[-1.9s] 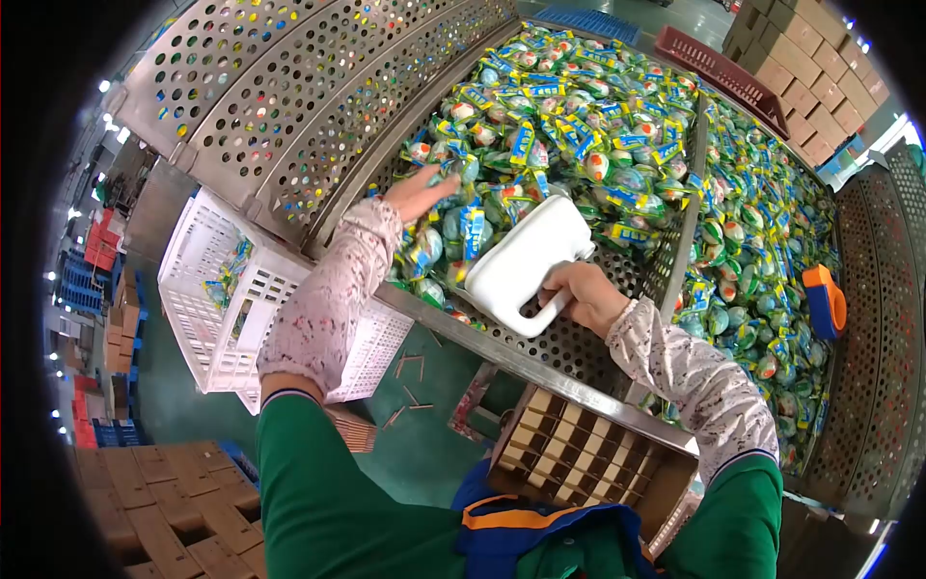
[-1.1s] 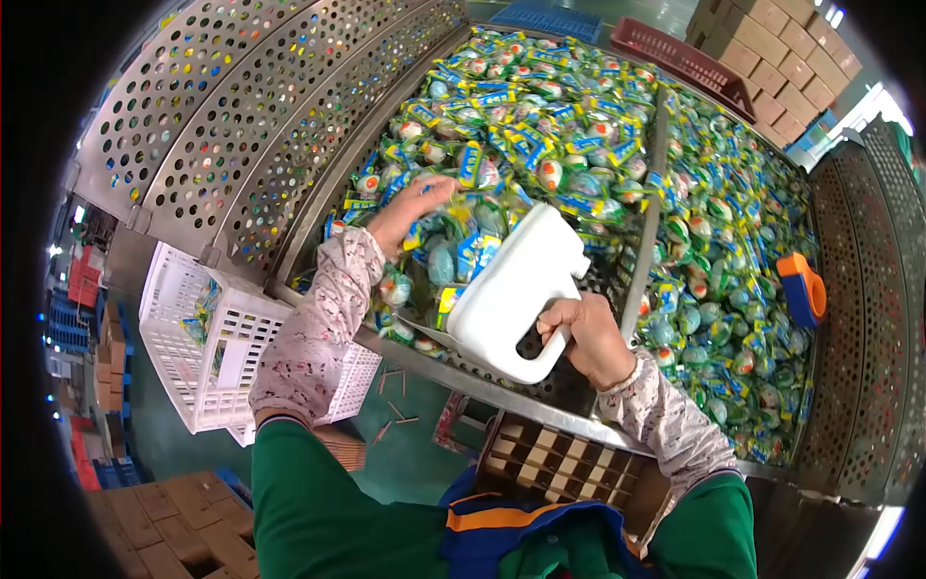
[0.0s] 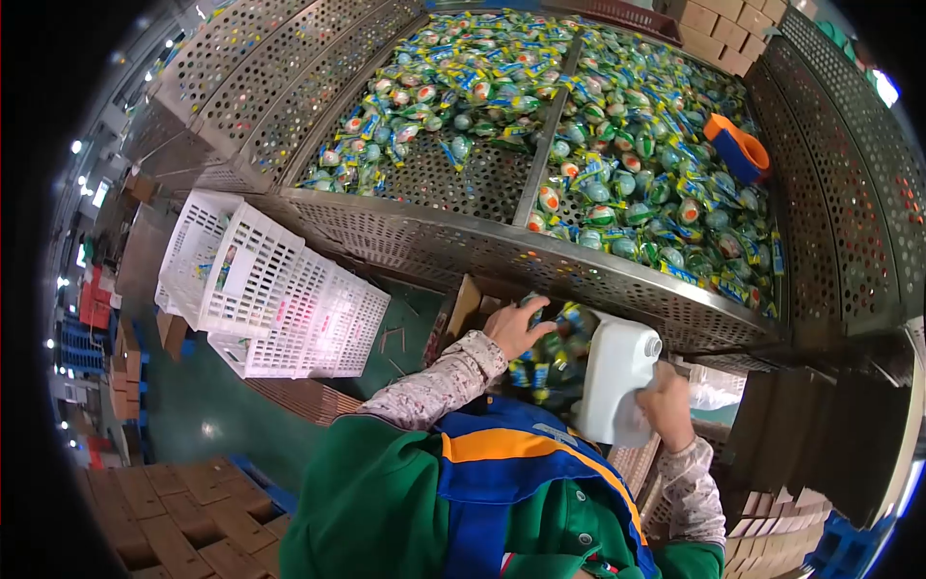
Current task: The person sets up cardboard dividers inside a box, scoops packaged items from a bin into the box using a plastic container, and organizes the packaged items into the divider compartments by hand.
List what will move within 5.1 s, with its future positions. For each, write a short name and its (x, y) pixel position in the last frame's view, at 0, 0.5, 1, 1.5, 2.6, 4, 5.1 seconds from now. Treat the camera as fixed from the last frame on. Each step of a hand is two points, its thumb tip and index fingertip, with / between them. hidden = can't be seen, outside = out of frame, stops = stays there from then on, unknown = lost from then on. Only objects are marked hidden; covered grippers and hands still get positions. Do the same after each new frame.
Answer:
white plastic jug scoop: (615, 379) (635, 134) (483, 141) (439, 172) (448, 191) (476, 184) (409, 186)
batch of green-wrapped eggs: hidden hidden hidden (389, 183) (408, 174) (403, 178) (382, 143)
green-wrapped egg packet: (532, 308) (455, 218) hidden hidden hidden hidden hidden
left hand: (551, 325)/(545, 301) (469, 236)/(474, 193) (412, 137)/(405, 120) (385, 116)/(364, 118) (408, 169)/(402, 159) (366, 197)/(358, 167) (382, 117)/(393, 133)
right hand: (644, 393)/(644, 371) (719, 160)/(705, 131) (499, 110)/(501, 104) (467, 161)/(475, 142) (458, 181)/(427, 159) (471, 179)/(470, 152) (366, 164)/(394, 154)

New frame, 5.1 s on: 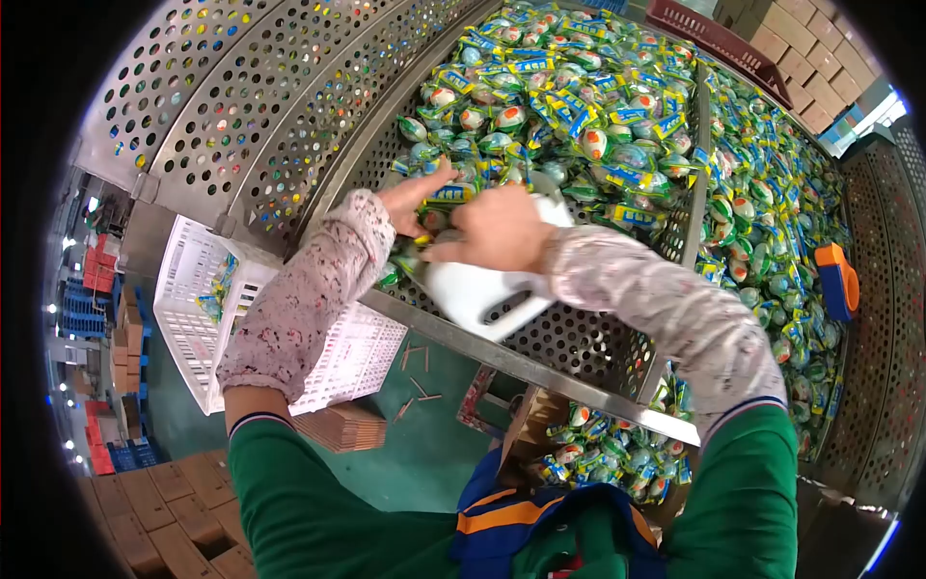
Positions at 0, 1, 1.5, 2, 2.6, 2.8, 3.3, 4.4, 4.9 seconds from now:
white plastic jug scoop: (489, 282) (518, 290) stops
batch of green-wrapped eggs: (449, 203) (455, 185) (544, 244) (565, 245) (590, 294) stops
left hand: (451, 164)/(460, 180) (452, 154)/(430, 153) (555, 225)/(551, 204) (563, 175)/(555, 137) (459, 473)/(462, 478) (499, 482)/(501, 489) (508, 484)/(509, 488) (506, 467)/(503, 469) (489, 494)/(488, 494)
right hand: (436, 263)/(475, 241) (479, 183)/(497, 137) (581, 273)/(589, 212) (592, 274)/(622, 230) (693, 442)/(717, 419) (619, 525)/(625, 517) (595, 511)/(600, 501) (650, 456)/(656, 453) (629, 482)/(629, 480)

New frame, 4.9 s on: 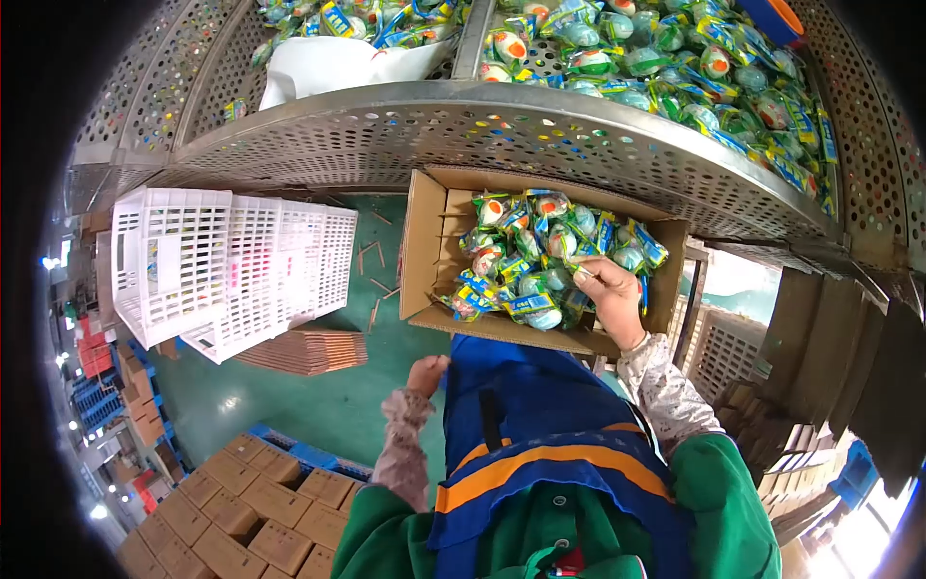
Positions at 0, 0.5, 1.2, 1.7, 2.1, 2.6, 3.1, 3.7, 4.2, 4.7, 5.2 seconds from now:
batch of green-wrapped eggs: (547, 261) (567, 260) (542, 250) (546, 254) (543, 260) (539, 260) (544, 256) (539, 251) stops
left hand: (443, 358)/(445, 360) (528, 257)/(565, 234) (439, 239)/(451, 218) (451, 232)/(460, 205) (459, 220)/(457, 209) (489, 247)/(474, 239) (496, 236)/(507, 216) (482, 300)/(474, 281) (451, 299)/(442, 286) (440, 300)/(436, 305) (425, 266)/(425, 268)
right hand: (576, 277)/(574, 273) (615, 254)/(610, 259) (461, 203)/(460, 198) (503, 218)/(488, 199) (508, 216)/(520, 204) (513, 235)/(499, 220) (514, 281)/(508, 247) (516, 297)/(517, 276) (491, 271)/(488, 264) (457, 249)/(460, 238) (447, 249)/(440, 242)

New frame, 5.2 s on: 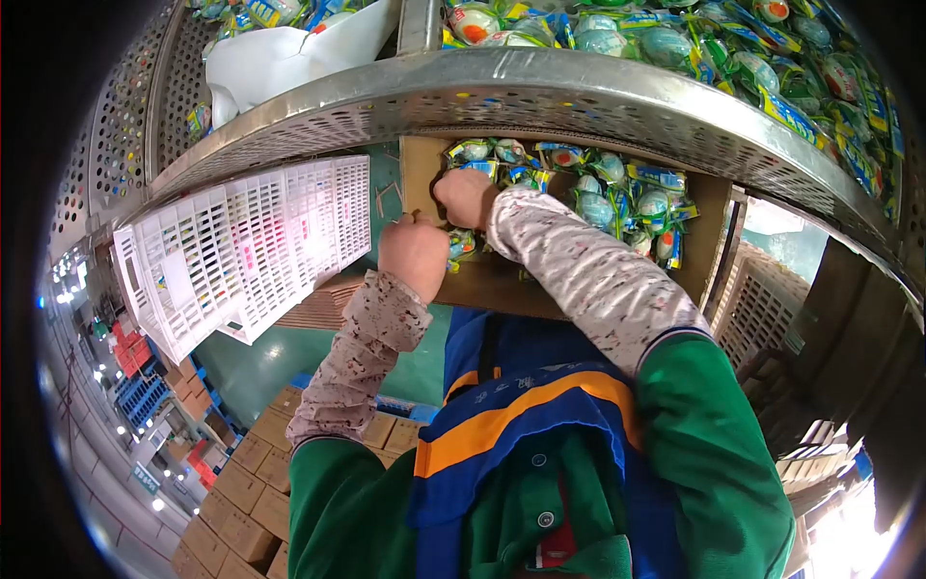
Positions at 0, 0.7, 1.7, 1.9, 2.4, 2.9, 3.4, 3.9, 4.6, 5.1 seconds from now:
left hand: (431, 242)/(432, 243) (465, 246)/(462, 240) (470, 264)/(467, 266) (463, 276)/(459, 279) (464, 271)/(463, 277) (461, 262)/(460, 265) (524, 205)/(536, 180) (513, 271)/(524, 252) (554, 217)/(558, 210) (555, 252)/(558, 244)
right hand: (457, 211)/(448, 202) (523, 236)/(532, 219) (472, 238)/(464, 219) (496, 249)/(485, 240) (470, 245)/(461, 236) (567, 255)/(557, 212) (577, 229)/(582, 216) (554, 189)/(554, 189) (619, 280)/(599, 250) (605, 293)/(603, 285)

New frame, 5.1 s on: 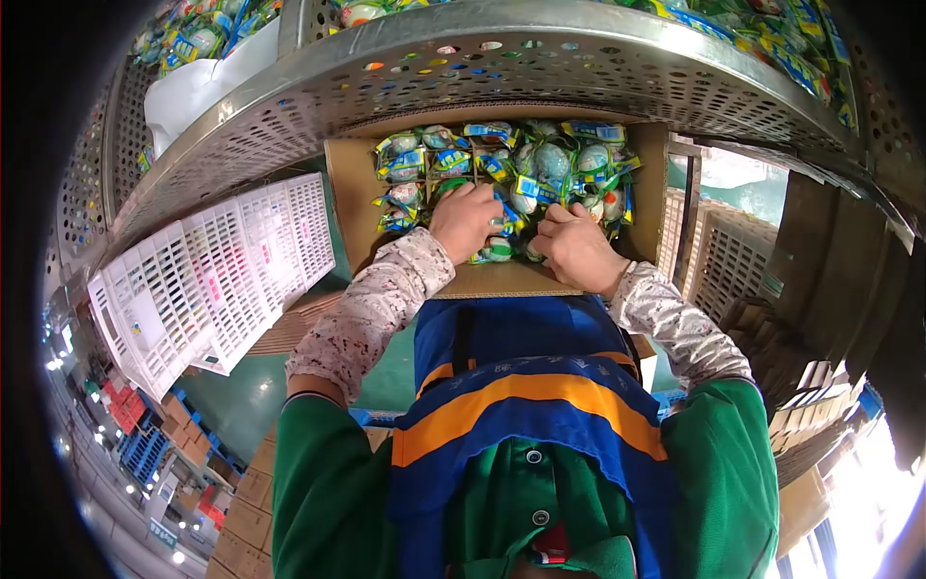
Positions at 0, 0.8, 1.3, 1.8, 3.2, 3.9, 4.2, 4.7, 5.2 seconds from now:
green-wrapped egg packet: (495, 220) (264, 329) hidden hidden hidden hidden hidden hidden hidden
left hand: (495, 229)/(496, 219) (262, 343)/(266, 340) (240, 332)/(244, 324) (437, 233)/(431, 207) (508, 167)/(486, 163) (503, 222)/(512, 191) (560, 191)/(554, 167) (550, 213)/(564, 193) (528, 236)/(536, 230)
right hand: (553, 262)/(549, 253) (484, 252)/(484, 235) (508, 261)/(507, 245) (559, 259)/(544, 249) (511, 226)/(507, 217) (586, 281)/(574, 269) (619, 251)/(600, 223) (611, 246)/(608, 203) (596, 258)/(611, 226)

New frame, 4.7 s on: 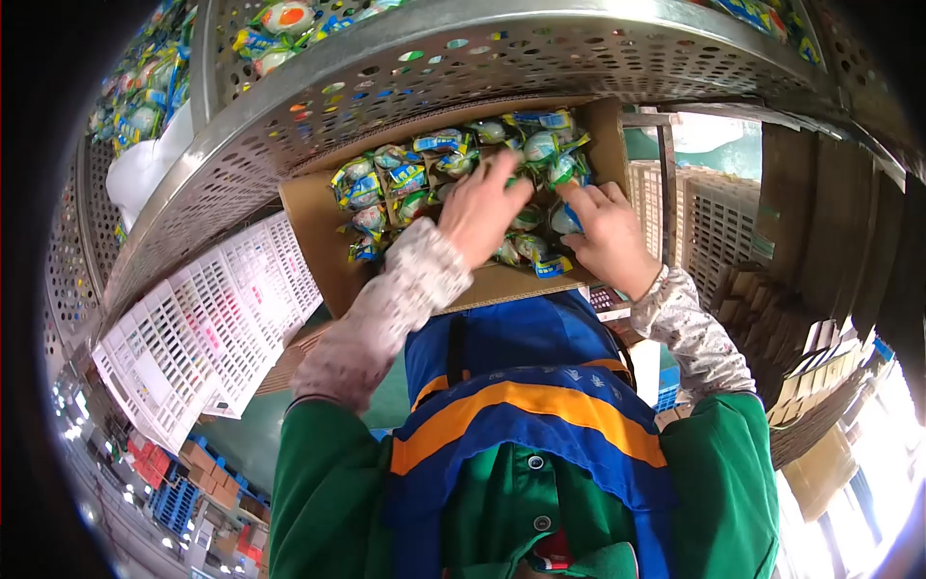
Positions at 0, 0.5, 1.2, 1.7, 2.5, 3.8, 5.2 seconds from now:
green-wrapped egg packet: (569, 217) (553, 235) (533, 131) (557, 125) hidden hidden hidden
green-wrapped egg packet: hidden hidden hidden (576, 192) (523, 135) (472, 236) (507, 284)
left hand: (506, 214)/(516, 191) (484, 243)/(490, 236) (491, 174)/(498, 170) (553, 193)/(577, 164) (532, 154)/(521, 120) (458, 191)/(477, 203) (540, 247)/(539, 233)
right hand: (576, 237)/(562, 193) (559, 253)/(570, 217) (535, 144)/(545, 114) (575, 249)/(570, 240) (557, 159)/(554, 152) (554, 189)/(542, 179) (564, 200)/(557, 193)

